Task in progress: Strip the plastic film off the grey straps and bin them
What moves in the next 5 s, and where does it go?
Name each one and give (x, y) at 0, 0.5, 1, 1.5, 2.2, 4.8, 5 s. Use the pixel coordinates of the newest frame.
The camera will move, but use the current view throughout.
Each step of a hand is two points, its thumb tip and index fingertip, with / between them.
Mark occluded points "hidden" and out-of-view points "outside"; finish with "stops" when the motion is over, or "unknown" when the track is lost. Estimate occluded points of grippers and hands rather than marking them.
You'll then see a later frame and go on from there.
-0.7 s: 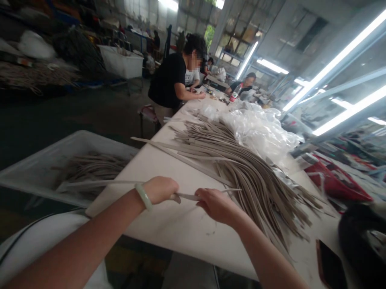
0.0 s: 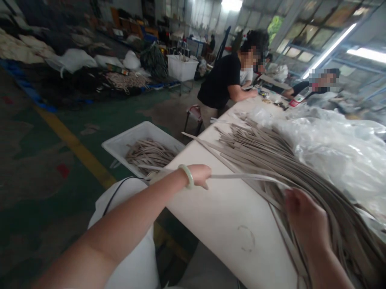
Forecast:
grey strap: (241, 176) (229, 145) (248, 145) (298, 164) (219, 154) hidden hidden
clear plastic sleeve: (217, 176) (215, 149) (236, 149) (279, 162) (214, 158) hidden hidden
clear plastic sleeve: hidden hidden hidden hidden hidden (227, 208) (238, 186)
left hand: (208, 191)/(208, 181) (220, 153)/(217, 164) (238, 191)/(229, 191) (227, 213)/(218, 216) (223, 177)/(222, 184) (227, 223)/(221, 224) (229, 189)/(218, 196)
right hand: (287, 194)/(283, 195) (215, 194)/(210, 206) (226, 189)/(229, 194) (253, 181)/(258, 191) (210, 193)/(209, 197) (226, 211)/(221, 214) (261, 184)/(254, 189)

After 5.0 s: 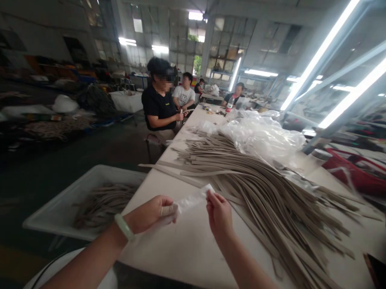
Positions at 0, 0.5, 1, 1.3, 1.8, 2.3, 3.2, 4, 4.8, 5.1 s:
grey strap: hidden (229, 174) (229, 174) (229, 174) (229, 174) (229, 174) (234, 183) (225, 195) (213, 203) (204, 197)
clear plastic sleeve: (192, 201) (187, 194) (182, 212) (180, 209) (162, 234) (148, 243) (145, 235) (141, 234) (144, 236) (151, 238)
left hand: (181, 210)/(177, 222) (177, 193)/(167, 203) (183, 193)/(173, 207) (182, 192)/(175, 195) (182, 196)/(173, 197) (180, 197)/(173, 197) (173, 199)/(174, 202) (175, 207)/(176, 210) (182, 209)/(182, 213) (187, 211)/(185, 215)
right hand: (209, 190)/(209, 195) (218, 185)/(223, 184) (187, 214)/(184, 216) (179, 220)/(179, 226) (197, 188)/(196, 188) (209, 174)/(203, 170) (209, 187)/(201, 185) (206, 199)/(211, 205) (200, 212)/(203, 209) (200, 199)/(203, 204)

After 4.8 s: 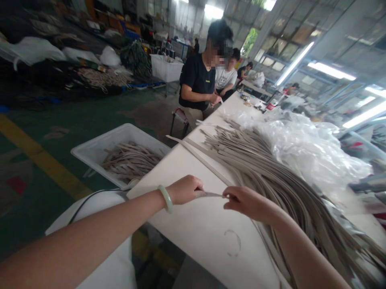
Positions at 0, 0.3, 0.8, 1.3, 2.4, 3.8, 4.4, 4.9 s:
grey strap: (238, 201) (228, 191) (221, 198) (214, 225) (242, 177) (210, 200) stops
clear plastic sleeve: (166, 202) (170, 206) (172, 213) (166, 241) (199, 208) (180, 184) (182, 193) (192, 191)
left hand: (206, 194)/(203, 197) (209, 197)/(205, 199) (213, 204)/(216, 205) (215, 231)/(215, 231) (197, 237)/(194, 233) (194, 186)/(194, 187) (189, 197)/(186, 200) (197, 191)/(198, 191)
right hand: (224, 205)/(225, 202) (226, 192)/(227, 197) (231, 190)/(233, 199) (218, 223)/(227, 235) unknown

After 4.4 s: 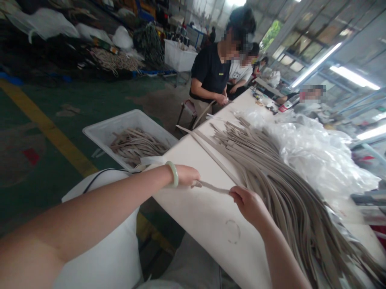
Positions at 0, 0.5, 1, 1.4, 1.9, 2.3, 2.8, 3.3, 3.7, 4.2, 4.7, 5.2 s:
grey strap: (214, 189) (217, 189) (220, 191) (215, 188) (219, 193) (218, 195) (218, 194) (216, 175) (222, 178) (259, 162) (216, 156) (199, 154)
clear plastic sleeve: (190, 181) (199, 180) (205, 189) (206, 185) (216, 192) (213, 193) (214, 192) (213, 170) (217, 174) (249, 160) (209, 159) (198, 155)
left hand: (196, 185)/(192, 187) (205, 180)/(205, 180) (181, 179)/(187, 181) (196, 190)/(191, 188) (207, 195)/(206, 186) (205, 188)/(204, 189) (208, 196)/(204, 191) (205, 182)/(203, 186) (191, 167)/(189, 169) (206, 180)/(207, 192) (216, 185)/(218, 189) (211, 161)/(207, 162)
right hand: (231, 192)/(231, 196) (217, 195)/(216, 186) (234, 195)/(233, 200) (233, 194)/(232, 199) (222, 196)/(221, 199) (218, 197)/(217, 200) (220, 194)/(218, 196) (222, 184)/(222, 187) (258, 202)/(263, 203) (260, 207)/(252, 208) (211, 188)/(205, 199) (194, 230)/(194, 241)

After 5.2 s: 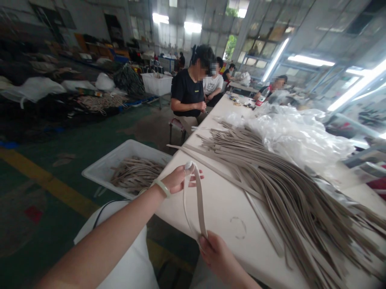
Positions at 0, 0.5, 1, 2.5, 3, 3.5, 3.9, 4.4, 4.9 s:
grey strap: (191, 165) (180, 156) (141, 166) hidden hidden hidden hidden hidden hidden
clear plastic sleeve: (189, 166) (163, 155) (133, 159) hidden hidden hidden hidden hidden hidden
grey strap: (232, 180) (232, 180) (232, 180) (232, 180) (232, 180) (238, 188) (250, 152) (233, 169) (247, 170)
clear plastic sleeve: hidden hidden hidden hidden (206, 189) (195, 186) (198, 180) (207, 195) (210, 196)
left hand: (198, 169)/(197, 171) (146, 161)/(146, 161) (128, 142)/(130, 141) unknown
right hand: (199, 234)/(202, 246) (207, 205)/(204, 212) (201, 174)/(205, 165) (241, 199)/(243, 187) (239, 193)/(237, 186) (234, 191)/(241, 190) (264, 163)/(256, 172) (240, 176)/(238, 179) (241, 179)/(241, 180)

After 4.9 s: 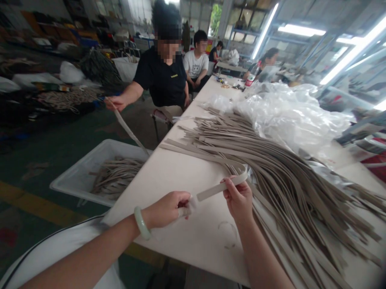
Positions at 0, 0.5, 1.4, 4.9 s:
grey strap: (235, 165) (235, 164) (218, 180) (201, 191)
clear plastic sleeve: (190, 206) (189, 206) (170, 228) (180, 205)
left hand: (191, 213)/(193, 213) (191, 213)/(193, 213) (200, 209)/(197, 213) (192, 195)/(196, 210)
right hand: (227, 180)/(227, 180) (225, 181)/(227, 182) (208, 189)/(199, 184) (204, 179)/(184, 188)

